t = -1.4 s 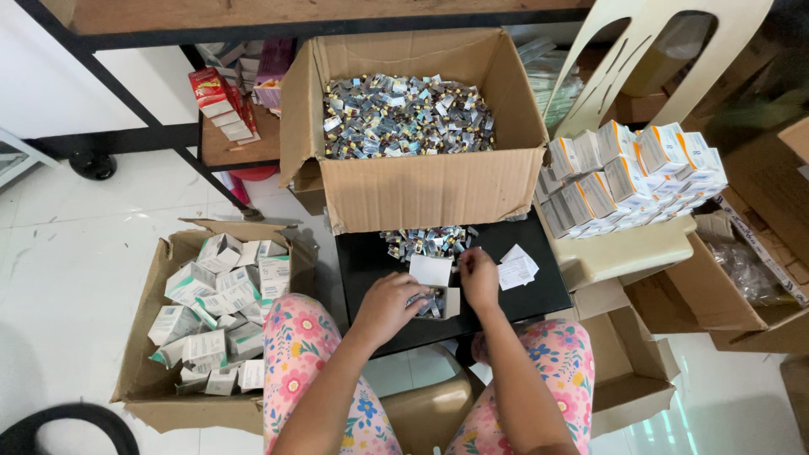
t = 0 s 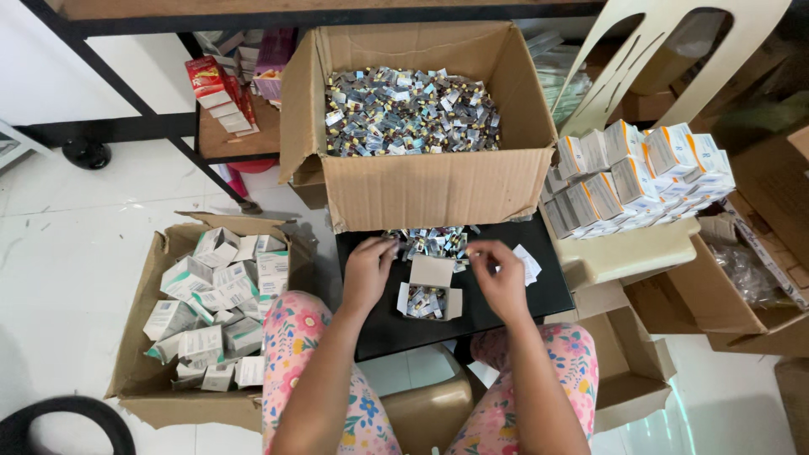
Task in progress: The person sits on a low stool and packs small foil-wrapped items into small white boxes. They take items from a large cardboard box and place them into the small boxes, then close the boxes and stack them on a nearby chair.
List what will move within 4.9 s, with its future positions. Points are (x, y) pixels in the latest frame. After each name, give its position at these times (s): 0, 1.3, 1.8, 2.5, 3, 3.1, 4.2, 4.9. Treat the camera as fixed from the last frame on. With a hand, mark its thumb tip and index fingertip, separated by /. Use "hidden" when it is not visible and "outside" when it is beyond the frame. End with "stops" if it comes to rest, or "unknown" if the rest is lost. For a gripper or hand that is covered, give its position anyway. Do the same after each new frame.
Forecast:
left hand: (394, 247)/(396, 240) (403, 260)/(399, 256) (406, 263)/(401, 259) (393, 248)/(388, 246) (406, 271)/(403, 264) (401, 251)/(398, 245) (394, 240)/(390, 231) (431, 291)/(428, 282)
right hand: (475, 255)/(472, 249) (463, 281)/(464, 270) (474, 260)/(470, 249) (476, 265)/(475, 261) (465, 264)/(466, 259) (470, 263)/(474, 259) (455, 281)/(454, 272) (470, 244)/(472, 237)

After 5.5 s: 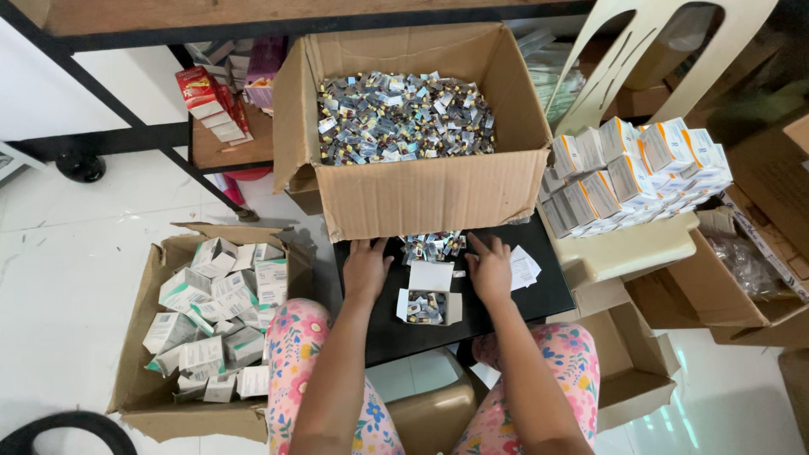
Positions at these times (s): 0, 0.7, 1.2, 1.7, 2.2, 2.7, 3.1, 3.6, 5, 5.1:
small foil-wrapped item: hidden hidden hidden hidden (459, 248) (456, 277) hidden hidden hidden hidden
small foil-wrapped item: hidden hidden hidden hidden hidden hidden (383, 249) (419, 285) hidden hidden
left hand: (389, 260)/(385, 236) (403, 286)/(402, 281) (402, 264)/(398, 249) (397, 266)/(397, 259) (400, 272)/(396, 267) (389, 262)/(382, 238) (381, 259)/(383, 255) (413, 291)/(412, 284) (419, 270)/(414, 266) (406, 252)/(413, 242)
right hand: (469, 257)/(469, 238) (444, 299)/(445, 284) (463, 261)/(462, 250) (461, 261)/(461, 257) (468, 256)/(468, 252) (454, 281)/(454, 272) (458, 273)/(459, 266) (462, 272)/(463, 261) (461, 265)/(452, 247) (455, 267)/(447, 251)

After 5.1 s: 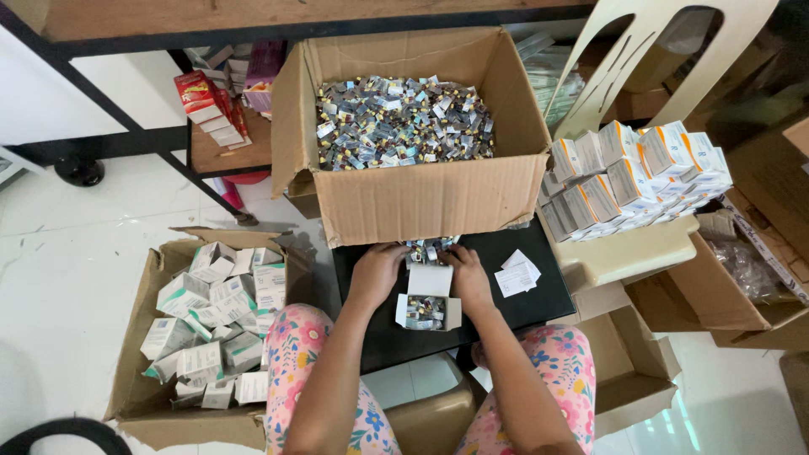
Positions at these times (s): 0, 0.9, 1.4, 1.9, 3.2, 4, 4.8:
left hand: (402, 256)/(409, 246) (405, 306)/(402, 296) (398, 269)/(400, 252) (383, 253)/(383, 250) (386, 258)/(386, 252) (404, 335)/(388, 272) (400, 320)/(397, 282)
right hand: (452, 271)/(444, 255) (454, 275)/(458, 269) (446, 266)/(436, 254) (447, 259)/(445, 254) (445, 255)/(445, 250) (443, 298)/(451, 289) (444, 295)/(447, 290)

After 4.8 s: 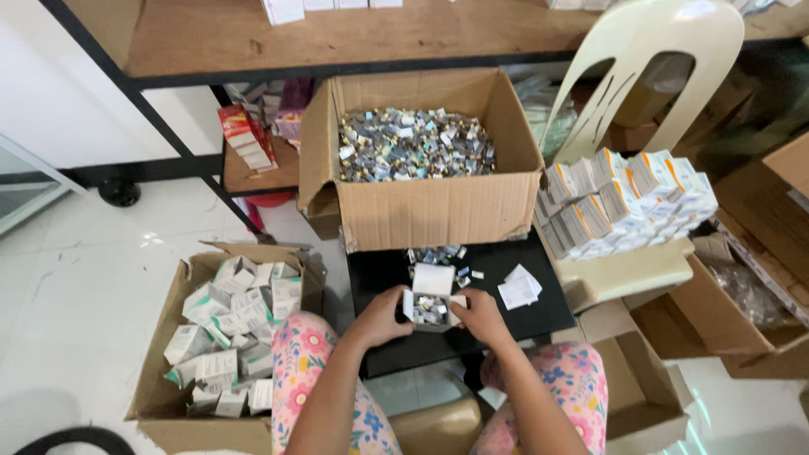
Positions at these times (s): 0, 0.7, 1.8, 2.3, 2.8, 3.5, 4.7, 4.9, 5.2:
left hand: (412, 328)/(410, 294) (387, 289)/(389, 270) (422, 303)/(418, 286) (400, 277)/(397, 258) (386, 264)/(386, 257) (412, 295)/(415, 274) (416, 293)/(416, 285) (404, 281)/(403, 273) (412, 286)/(413, 275)
right hand: (452, 307)/(455, 304) (475, 278)/(474, 273) (477, 275)/(477, 268) (463, 285)/(459, 270) (459, 286)/(455, 277) (457, 292)/(459, 281) (468, 289)/(470, 284) (459, 293)/(461, 289) (458, 289)/(457, 284)

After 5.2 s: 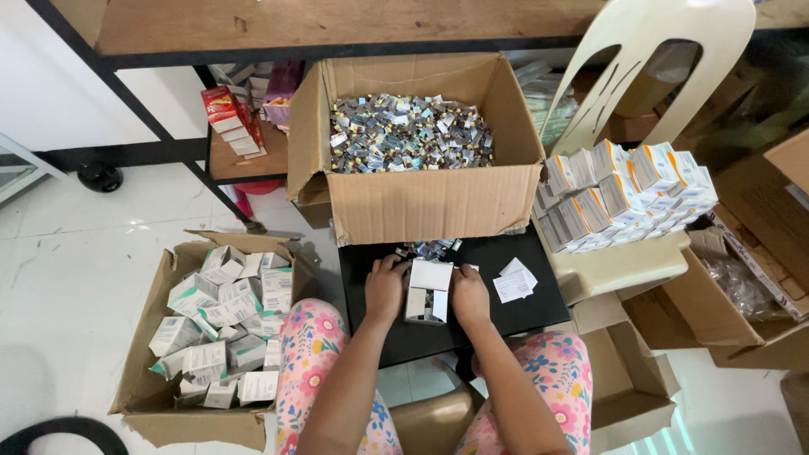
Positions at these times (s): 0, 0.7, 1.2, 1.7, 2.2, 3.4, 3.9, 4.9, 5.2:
small white and green box: (427, 301) (432, 299) (432, 297) (435, 293) (434, 288) (452, 270) (540, 272) (476, 276) (469, 293)
left hand: (407, 276)/(408, 264) (417, 301)/(417, 279) (417, 289)/(412, 278) (445, 313)/(426, 282) (440, 311)/(412, 269) (454, 303)/(425, 262) (524, 300)/(524, 265) (544, 275)/(545, 244) (613, 240)/(610, 192)
right hand: (454, 279)/(453, 274) (451, 279)/(451, 268) (454, 277)/(453, 266) (446, 285)/(447, 278) (451, 279)/(454, 275) (462, 288)/(468, 270) (548, 288)/(562, 268) (583, 256)/(603, 239) (627, 206)/(661, 198)

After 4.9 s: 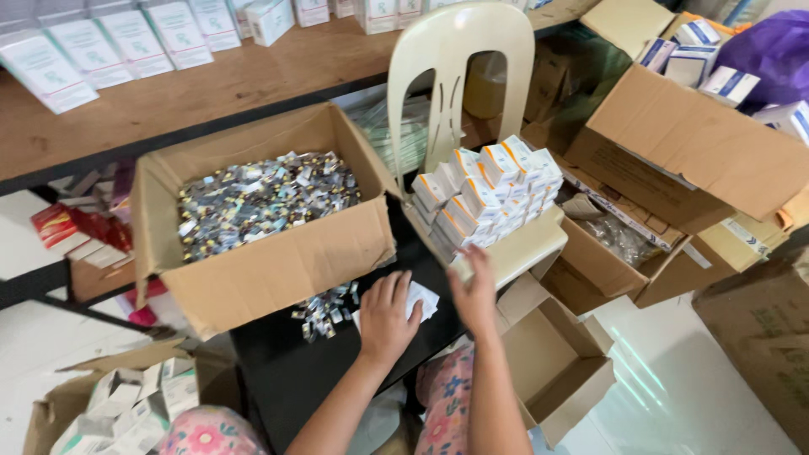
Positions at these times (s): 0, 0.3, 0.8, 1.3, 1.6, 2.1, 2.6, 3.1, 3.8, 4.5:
small white and green box: (377, 316) (376, 336) stops
white and orange medicine box: hidden (492, 201) (549, 343) hidden hidden hidden hidden hidden hidden hidden
white and orange medicine box: hidden (460, 221) (494, 259) (551, 338) (546, 337) (546, 354) (513, 365) (513, 346) stops
white and orange medicine box: hidden hidden hidden hidden hidden hidden hidden (559, 175) (554, 174) (536, 349)
white and orange medicine box: hidden hidden hidden hidden hidden hidden hidden hidden (489, 203) (551, 224)
left hand: (419, 303)/(407, 273) (477, 242)/(456, 200) (506, 277)/(490, 242) (544, 351)/(557, 315) (537, 353)/(548, 313) (543, 349)/(552, 312) (539, 331)/(541, 310) (501, 266)/(495, 248) (497, 220)/(490, 194) (546, 251)/(549, 230)
right hand: (451, 270)/(460, 249) (479, 207)/(503, 191) (546, 358)/(557, 356) (523, 366)/(529, 364) (523, 354)/(520, 354) (551, 361)/(554, 356) (512, 365)/(516, 355) (528, 280)/(540, 268) (523, 199)/(540, 176) (538, 370)/(545, 359)

